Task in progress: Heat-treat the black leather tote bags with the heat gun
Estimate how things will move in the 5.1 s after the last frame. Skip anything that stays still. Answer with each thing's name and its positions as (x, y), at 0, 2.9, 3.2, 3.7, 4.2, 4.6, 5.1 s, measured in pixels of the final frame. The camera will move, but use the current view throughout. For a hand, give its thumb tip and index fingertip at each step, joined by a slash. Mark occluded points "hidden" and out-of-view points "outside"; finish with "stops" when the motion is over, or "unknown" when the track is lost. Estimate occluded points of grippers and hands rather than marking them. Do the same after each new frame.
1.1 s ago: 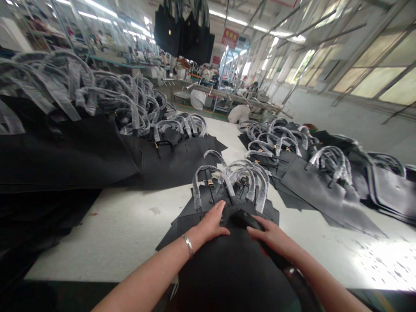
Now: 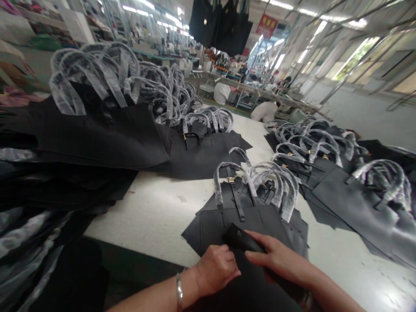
black handheld heat gun with hose: (252, 248) hidden (319, 267) (327, 255) (325, 242) (341, 258) (327, 235)
black leather tote panel with wrapped handle: (244, 269) (210, 138) (212, 130) (208, 135) stops
left hand: (239, 273)/(230, 272) (213, 155)/(212, 145) (219, 144)/(217, 137) (265, 246)/(282, 241) stops

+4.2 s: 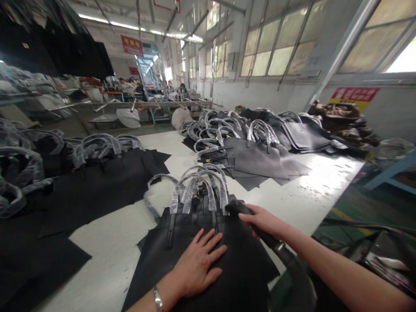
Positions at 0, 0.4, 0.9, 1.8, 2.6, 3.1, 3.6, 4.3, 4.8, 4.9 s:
black handheld heat gun with hose: (252, 220) (267, 223) (251, 211) (258, 240) (238, 243) (197, 279) (155, 297) (173, 268) (211, 214) (239, 211)
black leather tote panel with handle and buckle strap: (198, 270) (198, 270) (198, 270) (198, 270) outside outside (213, 308) (216, 299) (220, 309) outside
left hand: (218, 272)/(229, 247) (218, 272)/(229, 248) (219, 272)/(229, 247) (239, 272)/(237, 250) (250, 304)/(248, 283) outside/(244, 310) outside outside/(241, 311) (217, 283)/(215, 262) (204, 250)/(202, 231)
right hand: (243, 214)/(242, 212) (254, 218)/(253, 219) (246, 209)/(244, 206) (253, 246)/(243, 232) (232, 251)/(224, 233) (193, 295)/(185, 275) outside/(148, 302) (161, 288)/(162, 258) (203, 229)/(204, 202) (235, 224)/(233, 200)

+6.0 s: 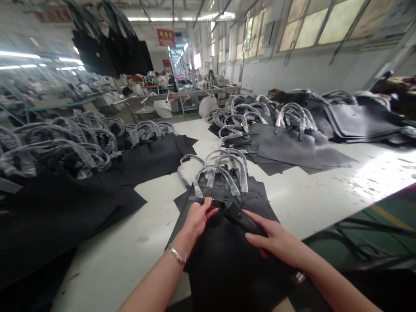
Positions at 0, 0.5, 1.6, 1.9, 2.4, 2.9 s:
black handheld heat gun with hose: (248, 225) (242, 229) (245, 226) (249, 224) (333, 253) (336, 285)
black leather tote panel with handle and buckle strap: (231, 256) (229, 262) (230, 266) (230, 264) (213, 221) (208, 217)
left hand: (213, 198)/(213, 201) (216, 210)/(217, 211) (226, 234)/(218, 228) (226, 229)/(224, 225) (209, 193)/(210, 190) (222, 209)/(224, 197)
right hand: (248, 235)/(242, 212) (242, 237)/(237, 214) (246, 244)/(243, 219) (251, 236)/(249, 213) (332, 260)/(329, 236) (337, 296)/(329, 265)

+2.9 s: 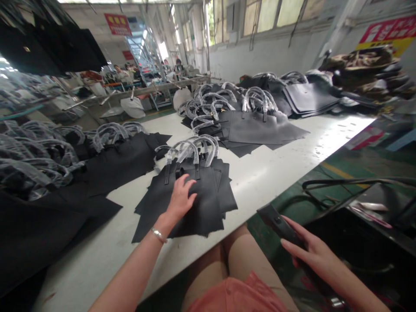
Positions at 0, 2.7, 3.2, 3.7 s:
black handheld heat gun with hose: (283, 231) hidden hidden (364, 292)
black leather tote panel with handle and buckle strap: (182, 205) hidden hidden (209, 195)

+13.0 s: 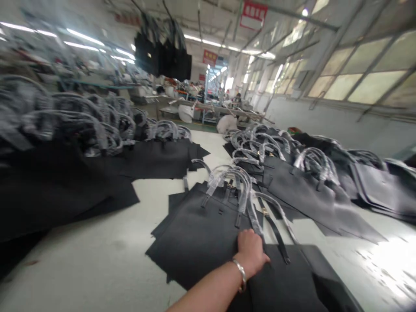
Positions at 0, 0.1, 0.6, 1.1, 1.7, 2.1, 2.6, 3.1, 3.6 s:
black handheld heat gun with hose: hidden hidden hidden hidden (278, 246) (272, 232) (286, 234) (281, 211) (294, 210)
black leather tote panel with handle and buckle strap: (286, 282) (279, 256) (165, 260) (131, 241) stops
left hand: (271, 261)/(258, 248) (270, 254)/(264, 246) (158, 207)/(152, 203) (190, 210)/(186, 195) (215, 243)/(204, 220) (214, 243)/(204, 220) (213, 241)/(204, 220) (211, 243)/(204, 221) (213, 240)/(207, 218)

